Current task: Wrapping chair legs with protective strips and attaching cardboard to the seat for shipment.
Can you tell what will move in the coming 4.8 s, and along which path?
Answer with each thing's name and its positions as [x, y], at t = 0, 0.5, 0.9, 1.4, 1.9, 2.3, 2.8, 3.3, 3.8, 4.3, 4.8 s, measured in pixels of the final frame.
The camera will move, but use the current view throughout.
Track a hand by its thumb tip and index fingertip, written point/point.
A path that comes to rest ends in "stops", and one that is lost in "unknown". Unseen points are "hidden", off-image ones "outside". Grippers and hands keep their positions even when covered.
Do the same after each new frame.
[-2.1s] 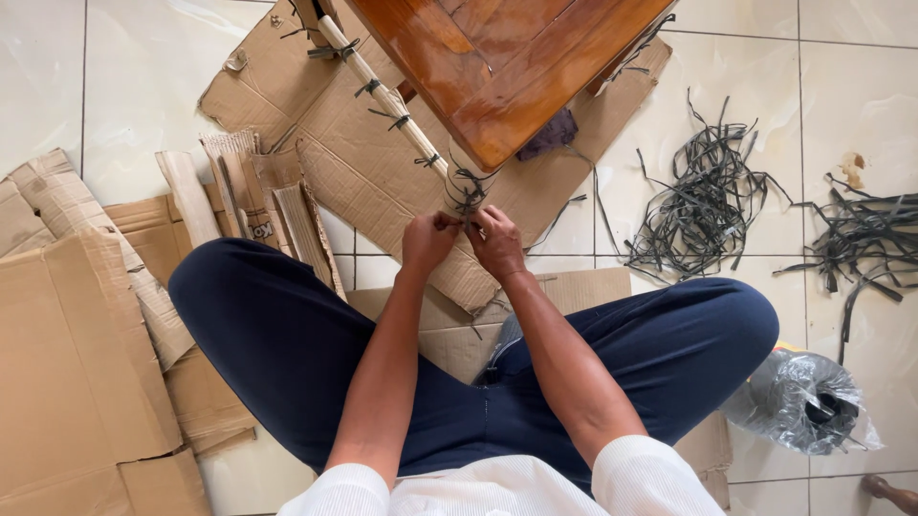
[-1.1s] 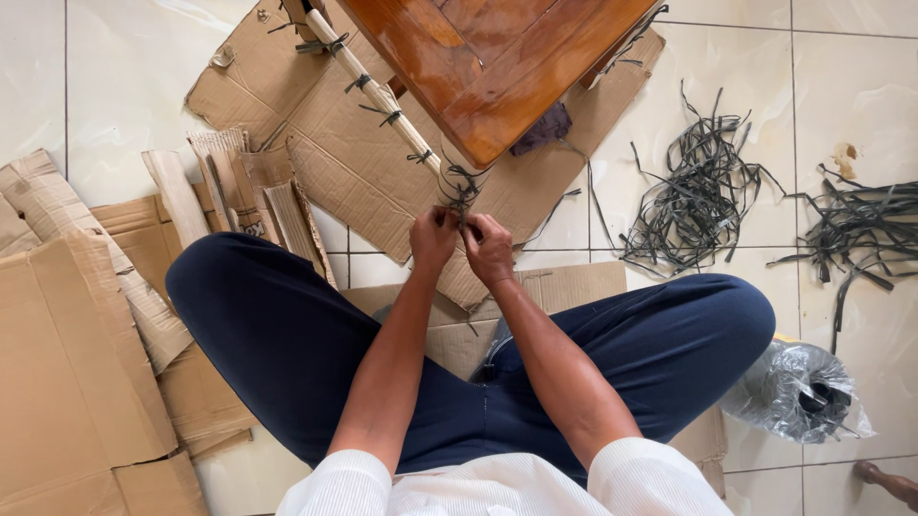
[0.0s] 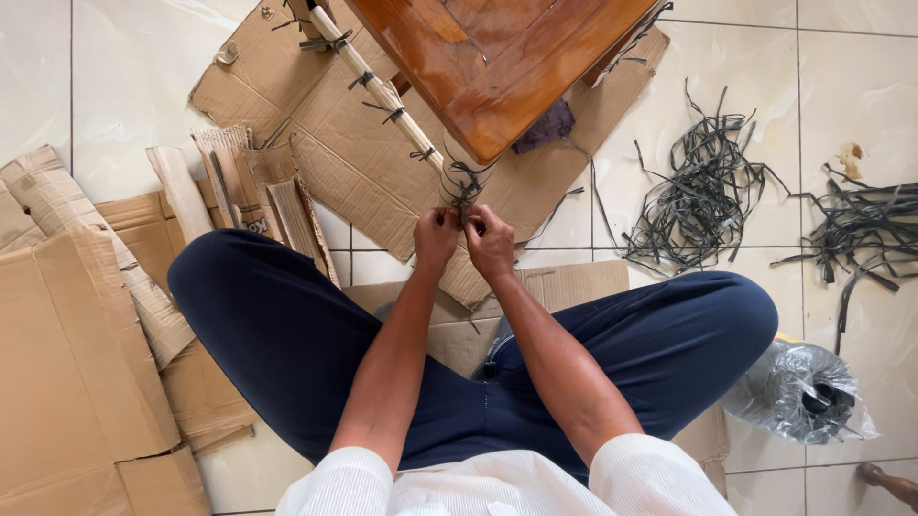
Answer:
black plastic tie string: [460, 212] [463, 209] [463, 210] [463, 209] [462, 205] [467, 203] [465, 202] [464, 200] [475, 202] [446, 224] [446, 224]
left hand: [452, 208]/[454, 217] [449, 205]/[453, 214] [451, 208]/[453, 209] [442, 200]/[447, 204] [439, 196]/[443, 202] [474, 215]/[464, 209] [457, 210]/[450, 208] [475, 208]/[465, 208] [506, 228]/[503, 234] [544, 271]/[533, 261] [542, 273]/[535, 276]
right hand: [467, 218]/[470, 210] [466, 222]/[466, 214] [463, 217]/[465, 216] [476, 212]/[480, 212] [480, 213]/[486, 214] [474, 222]/[480, 221] [481, 235]/[483, 233] [550, 219]/[554, 218] [601, 229]/[621, 223] [631, 216]/[648, 209] [648, 215]/[673, 202]

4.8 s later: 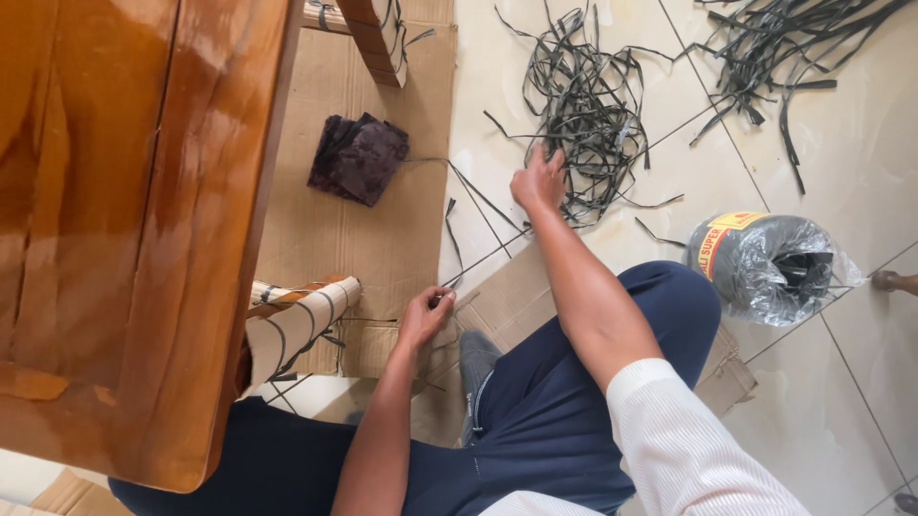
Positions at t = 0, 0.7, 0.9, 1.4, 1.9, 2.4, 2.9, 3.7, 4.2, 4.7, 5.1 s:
black plastic tie string: hidden [569, 165] [561, 171] [528, 198] [416, 274] [404, 298] [385, 299] [354, 305] [345, 313] [342, 314] [334, 312]
left hand: [451, 294]/[451, 295] [451, 287]/[451, 291] [451, 288]/[452, 290] [439, 287]/[440, 288] [403, 274]/[410, 276] [382, 279]/[386, 284] [374, 284]/[376, 291] [301, 310]/[286, 312] [275, 308]/[286, 284] [317, 312]/[310, 298] [335, 305]/[323, 292]
right hand: [520, 173]/[539, 143] [567, 171]/[584, 149] [557, 171]/[581, 148] [530, 185]/[530, 184] [414, 288]/[414, 274] [406, 303]/[411, 306] [388, 312]/[389, 298] [344, 258]/[350, 260] [318, 275]/[323, 269] [323, 275]/[317, 266] [331, 312]/[314, 281]

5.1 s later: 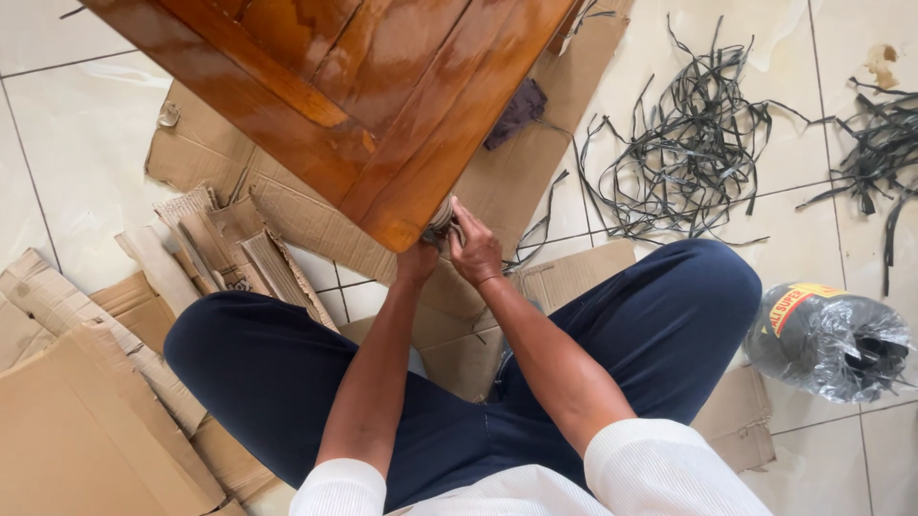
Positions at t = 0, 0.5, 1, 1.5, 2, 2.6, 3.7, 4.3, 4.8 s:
black plastic tie string: [445, 236] [437, 247] [441, 243] [445, 249] [437, 247] [437, 245] [437, 252] [438, 262] [446, 266]
left hand: [440, 235]/[435, 219] [436, 233]/[426, 214] [431, 228]/[419, 213] [421, 237]/[413, 224] [409, 219]/[406, 199] [417, 224]/[406, 219] [429, 247]/[425, 247] [437, 248]/[435, 246] [438, 247]/[429, 248]
right hand: [452, 231]/[454, 198] [439, 243]/[450, 201] [434, 239]/[437, 215] [439, 240]/[438, 217] [438, 244]/[434, 213] [436, 235]/[443, 194] [447, 264]/[449, 260] [436, 282]/[438, 279] [460, 239]/[455, 226]

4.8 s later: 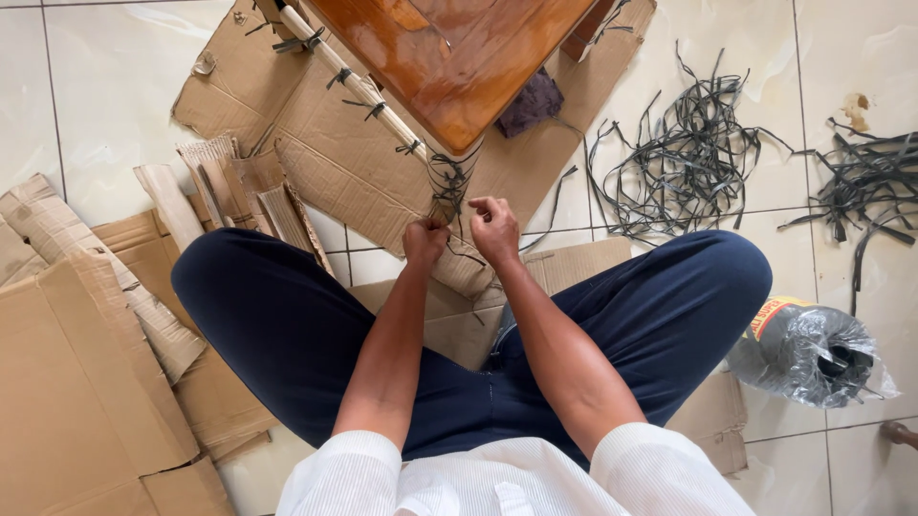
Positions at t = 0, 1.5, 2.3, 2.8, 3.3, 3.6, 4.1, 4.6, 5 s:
black plastic tie string: [459, 244] [449, 226] [449, 226] [453, 227] [451, 221] stops
left hand: [450, 228]/[441, 229] [448, 226]/[448, 227] [450, 233]/[444, 230] [450, 229]/[446, 224] [446, 224]/[445, 221] [447, 216]/[442, 218] [438, 212]/[447, 212] [448, 218]/[450, 213] [453, 223]/[451, 217]
right hand: [479, 215]/[476, 203] [451, 217]/[457, 214] [457, 220]/[462, 213] [457, 226]/[465, 223] [459, 225]/[454, 221] [457, 220]/[458, 220] stops

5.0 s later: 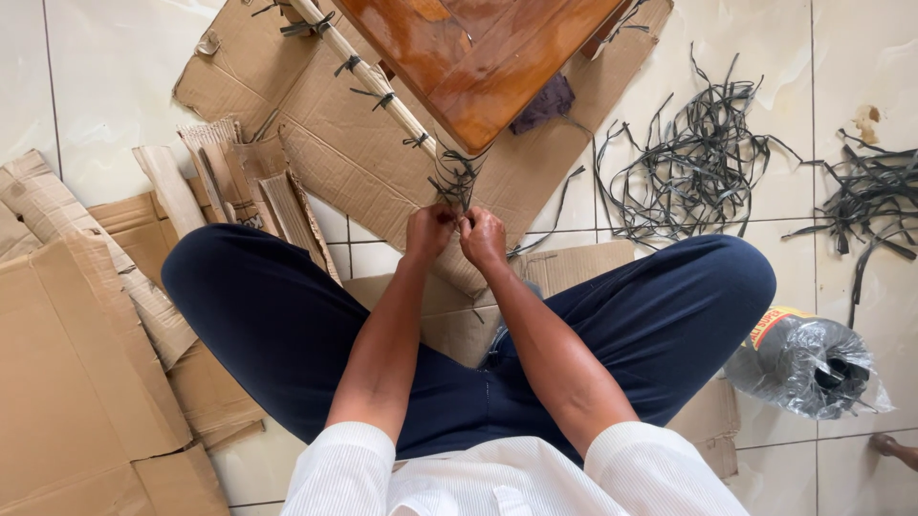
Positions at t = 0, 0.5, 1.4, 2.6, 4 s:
left hand: [454, 220]/[452, 214] [445, 228]/[447, 221] [430, 215]/[426, 214] [421, 216]/[434, 209] [441, 202]/[437, 211]

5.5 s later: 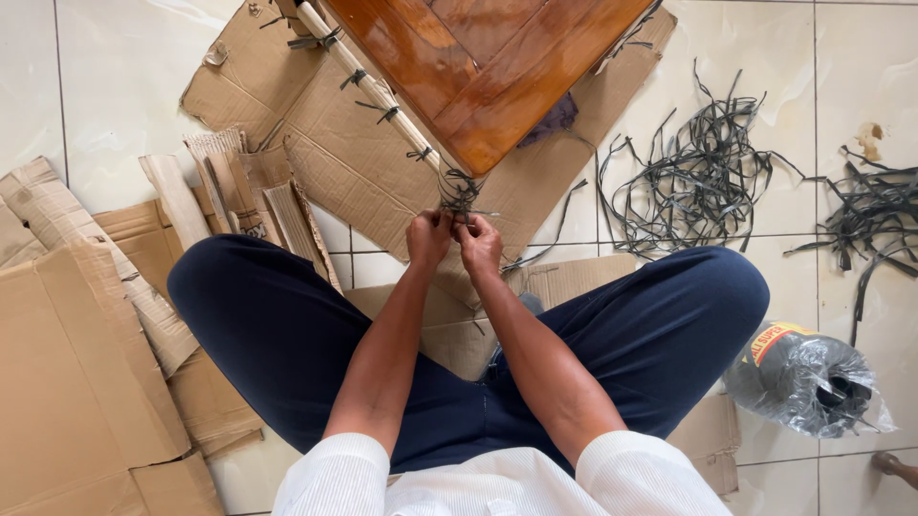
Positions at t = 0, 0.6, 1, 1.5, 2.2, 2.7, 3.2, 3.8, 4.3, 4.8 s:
glossy wooden chair: [482, 63] [482, 63] [482, 63] [482, 63] [482, 63] [482, 63] [472, 48] [461, 38] outside outside
black plastic tie string: [455, 216] [457, 212] [455, 211] [451, 205] [451, 205] [322, 209] stops
left hand: [448, 211]/[445, 218] [449, 214]/[448, 217] [439, 205]/[439, 209] [431, 192]/[430, 195] [414, 177]/[413, 179] [402, 147]/[385, 115] [523, 158]/[412, 101] [487, 132]/[434, 86] [283, 52]/[283, 41] [205, 55]/[196, 33]
right hand: [457, 221]/[456, 217] [459, 224]/[455, 217] [458, 223]/[462, 222] [466, 221]/[470, 220] [475, 233]/[482, 234] [519, 172]/[523, 171] [665, 27]/[665, 32] outside outside outside

